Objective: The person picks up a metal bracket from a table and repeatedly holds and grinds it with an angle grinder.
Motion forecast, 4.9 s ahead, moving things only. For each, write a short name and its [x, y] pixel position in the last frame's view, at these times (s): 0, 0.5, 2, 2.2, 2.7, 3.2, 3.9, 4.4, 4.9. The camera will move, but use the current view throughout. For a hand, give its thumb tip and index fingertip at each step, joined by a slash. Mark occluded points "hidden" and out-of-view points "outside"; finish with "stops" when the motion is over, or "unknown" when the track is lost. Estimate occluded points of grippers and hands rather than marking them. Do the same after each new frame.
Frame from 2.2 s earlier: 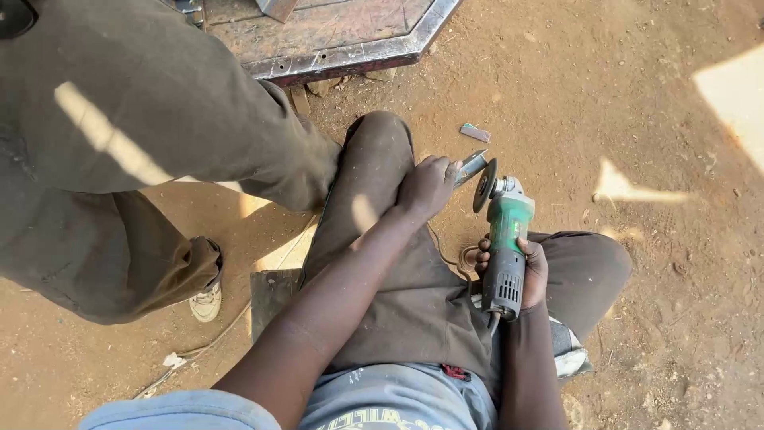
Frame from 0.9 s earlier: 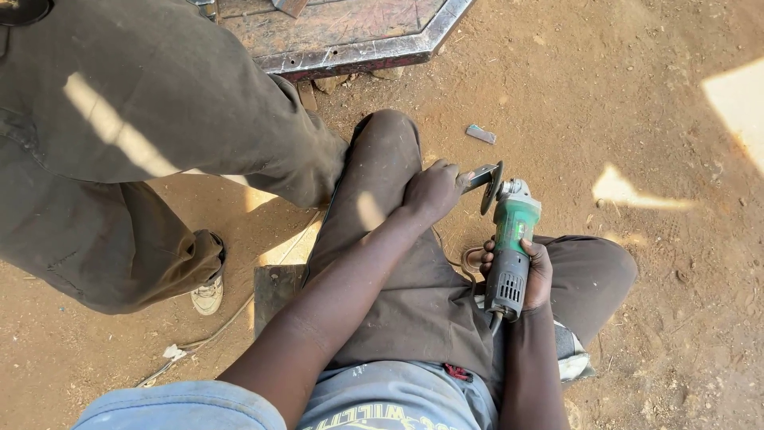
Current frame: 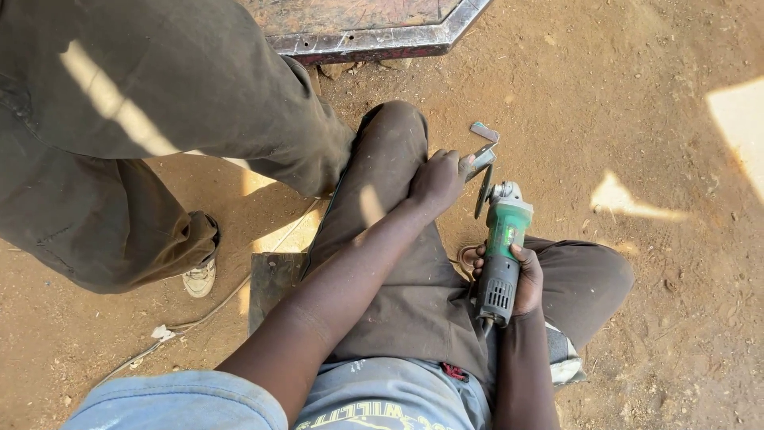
green angle grinder: [504, 246] [512, 241] [523, 242] [520, 239] [518, 239] [516, 240] [514, 243] [516, 239] [523, 242]
metal angle bracket: [470, 168] [474, 181] [480, 173] [477, 170] [476, 171] [474, 175] [476, 171] [479, 174] [458, 145]
left hand: [470, 159]/[458, 169] [476, 167]/[463, 181] [472, 165]/[465, 174] [472, 160]/[464, 172] [473, 162]/[465, 171] [472, 170]/[465, 172] [472, 164]/[462, 164] [476, 153]/[465, 156] [476, 138]/[466, 127]
right hand: [512, 250]/[487, 244] [508, 241]/[491, 242] [537, 248]/[504, 234] [531, 246]/[500, 232] [530, 245]/[501, 233] [527, 246]/[500, 235] [518, 243]/[495, 240] [511, 242]/[501, 243] [525, 240]/[504, 239]

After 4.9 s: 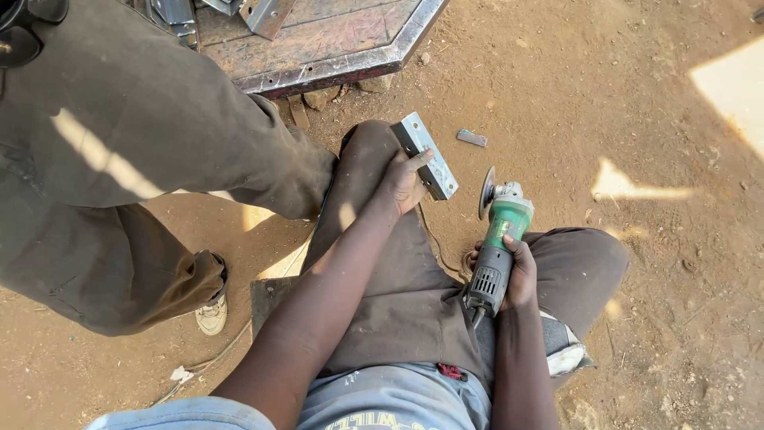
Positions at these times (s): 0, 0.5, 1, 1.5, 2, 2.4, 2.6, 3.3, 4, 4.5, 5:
green angle grinder: [500, 240] [482, 240] [493, 243] [489, 244] [494, 244] [487, 245] [494, 245] [489, 245] [484, 249] [481, 247] [496, 249]
metal angle bracket: [425, 156] [422, 156] [440, 164] [436, 166] [439, 167] [437, 167] [437, 168] [437, 171] [435, 172] [433, 168] [432, 152]
left hand: [439, 147]/[430, 139] [420, 136]/[418, 140] [439, 149]/[438, 150] [433, 154]/[433, 155] [434, 155]/[431, 154] [432, 156]/[430, 155] [433, 157]/[431, 155] [432, 162]/[431, 162] [429, 163]/[428, 162] [430, 160]/[428, 159] [435, 147]/[424, 137]
right hand: [501, 238]/[483, 240] [472, 243]/[484, 242] [477, 240]/[493, 242] [473, 246]/[494, 248] [478, 245]/[498, 248] [472, 245]/[493, 249] [477, 246]/[498, 249] [471, 246]/[492, 249] [465, 250]/[489, 251] [464, 249]/[487, 250] [488, 247]/[495, 248]

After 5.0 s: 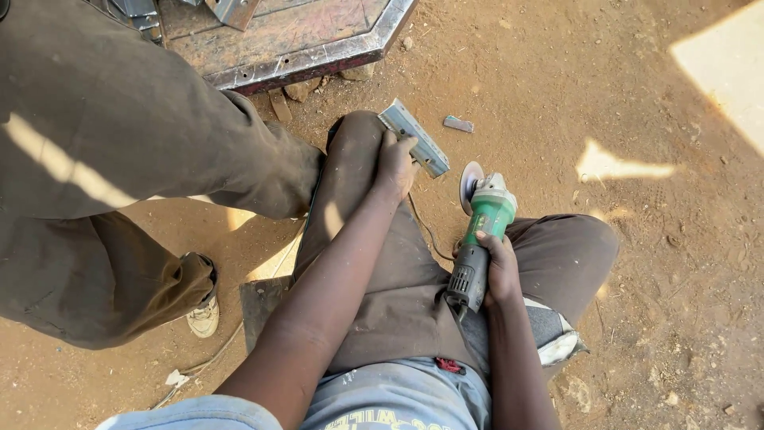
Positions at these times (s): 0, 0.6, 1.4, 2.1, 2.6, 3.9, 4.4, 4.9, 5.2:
green angle grinder: [483, 234] [480, 243] [474, 244] stops
left hand: [417, 133]/[405, 123] [416, 123]/[405, 123] [417, 125]/[408, 126] [419, 121]/[409, 129] [403, 111]/[404, 117] [410, 113]/[409, 114] stops
right hand: [475, 233]/[482, 233] [496, 254]/[464, 246] [487, 249]/[460, 242] [488, 249]/[457, 241] [491, 253]/[459, 245] [489, 248]/[459, 241] [485, 249]/[457, 244] stops

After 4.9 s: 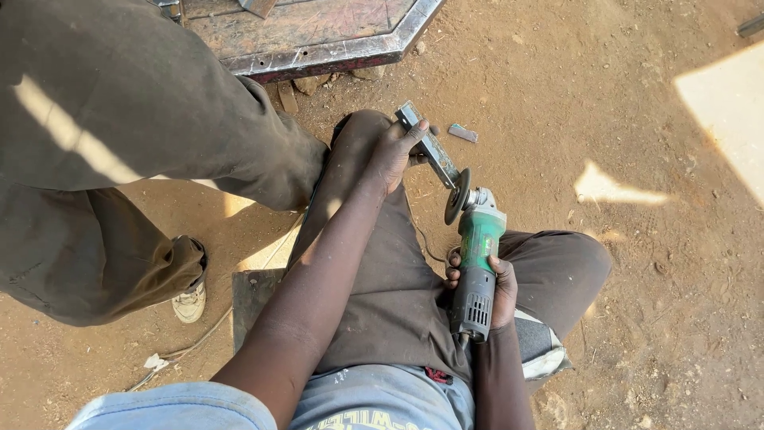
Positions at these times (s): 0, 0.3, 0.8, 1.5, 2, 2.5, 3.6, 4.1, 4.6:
green angle grinder: [479, 254] [477, 254] [477, 253] [477, 254] [480, 251] [497, 252] [480, 249] [493, 250] [505, 250]
metal angle bracket: [429, 145] [428, 147] [426, 144] [428, 139] [429, 138] [438, 130] [438, 161] [445, 152] [446, 147]
left hand: [429, 121]/[426, 123] [431, 121]/[427, 125] [428, 118]/[424, 122] [419, 113]/[421, 121] [410, 106]/[419, 118] [403, 102]/[417, 113] [447, 128]/[435, 135] [450, 129]/[442, 122] [435, 138]/[425, 120]
right hand: [490, 260]/[463, 253] [489, 260]/[461, 254] [488, 260]/[461, 252] [493, 261]/[460, 249] [487, 257]/[462, 250] [505, 254]/[482, 248] [465, 250]/[486, 255] [474, 250]/[495, 255] [491, 246]/[502, 250]

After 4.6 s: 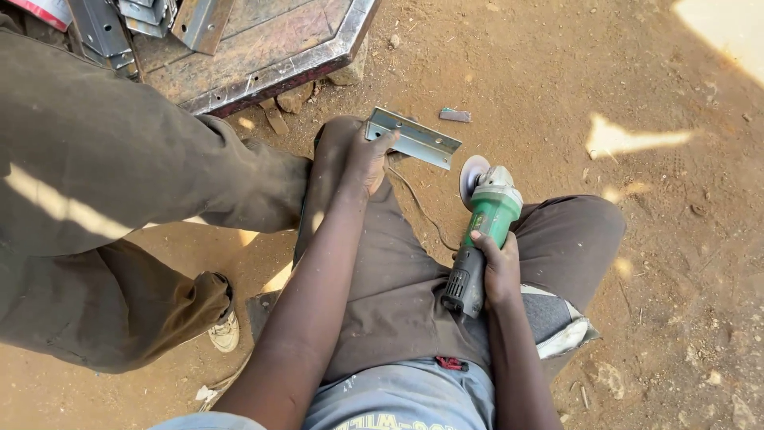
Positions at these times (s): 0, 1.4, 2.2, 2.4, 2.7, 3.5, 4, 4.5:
metal angle bracket: [413, 139] [409, 167] [423, 188] [424, 191] [420, 194] [424, 200] stops
left hand: [399, 133]/[388, 117] [415, 124]/[432, 148] [430, 163]/[433, 179] [434, 166]/[434, 181] [430, 168]/[433, 184] [435, 173]/[438, 187] [438, 181]/[438, 194] [449, 186]/[444, 205]

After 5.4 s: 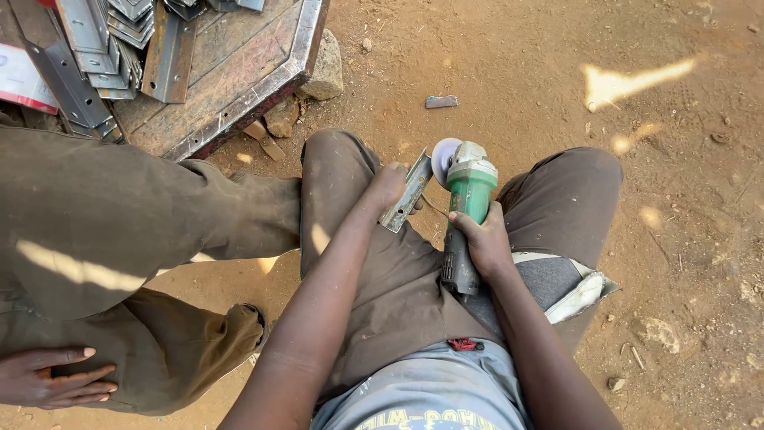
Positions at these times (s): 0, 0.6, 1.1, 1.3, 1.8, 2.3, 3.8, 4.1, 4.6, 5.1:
green angle grinder: [467, 208] [476, 207] [471, 203] [478, 200] [457, 211] [451, 214] [454, 207] [456, 207] [458, 205] [444, 211]
metal angle bracket: [407, 191] [403, 183] [402, 174] [398, 161] [387, 166] [389, 169] [400, 169] [403, 171] [388, 160] [386, 154]
left hand: [413, 170]/[416, 184] [400, 157]/[414, 170] [403, 144]/[407, 156] [383, 128]/[387, 132] [372, 130]/[375, 144] [380, 135]/[384, 148] [398, 165]/[407, 161] [400, 165]/[410, 162] [381, 159]/[389, 153] [377, 151]/[385, 142]
right hand: [449, 212]/[473, 211] [453, 203]/[472, 203] [460, 205]/[471, 200] [475, 212]/[475, 207] [472, 218]/[437, 211] [456, 225]/[445, 220] [437, 212]/[461, 209] [438, 210]/[461, 209] [447, 213]/[457, 211] [432, 212]/[445, 209]

